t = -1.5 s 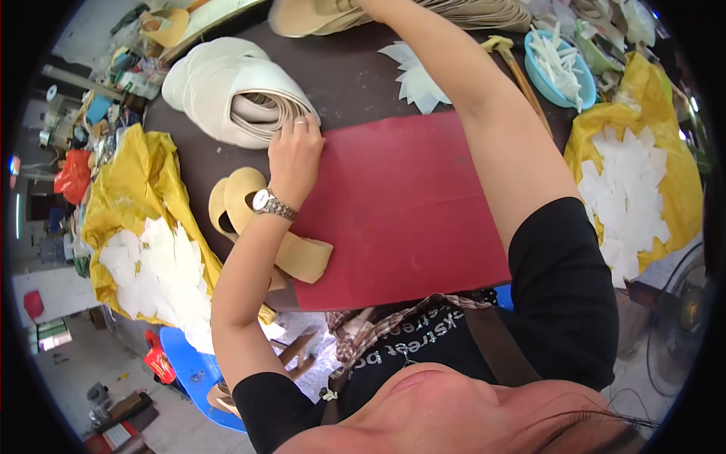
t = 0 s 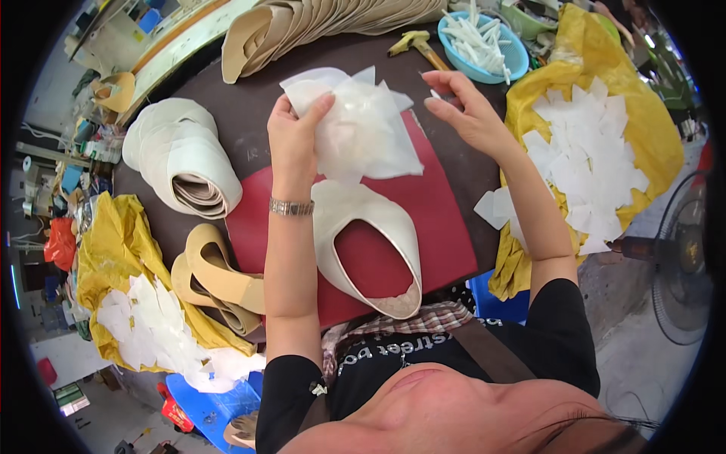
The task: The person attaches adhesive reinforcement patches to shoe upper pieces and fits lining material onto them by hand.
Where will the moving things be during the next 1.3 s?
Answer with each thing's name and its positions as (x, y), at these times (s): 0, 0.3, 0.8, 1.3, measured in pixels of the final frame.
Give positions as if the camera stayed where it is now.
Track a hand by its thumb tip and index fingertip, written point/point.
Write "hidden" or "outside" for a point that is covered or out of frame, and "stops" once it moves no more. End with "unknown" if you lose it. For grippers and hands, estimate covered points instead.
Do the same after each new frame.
bunch of translucent white patches: (357, 125) (368, 128) (369, 82) (360, 99)
single translucent half-round patch: hidden hidden (401, 157) (449, 194)
left hand: (331, 95)/(314, 86) (354, 93)/(334, 78) (358, 55)/(346, 53) (336, 69)/(297, 50)
right hand: (425, 103)/(424, 78) (409, 105)/(413, 96) (442, 188)/(442, 191) (487, 184)/(484, 184)

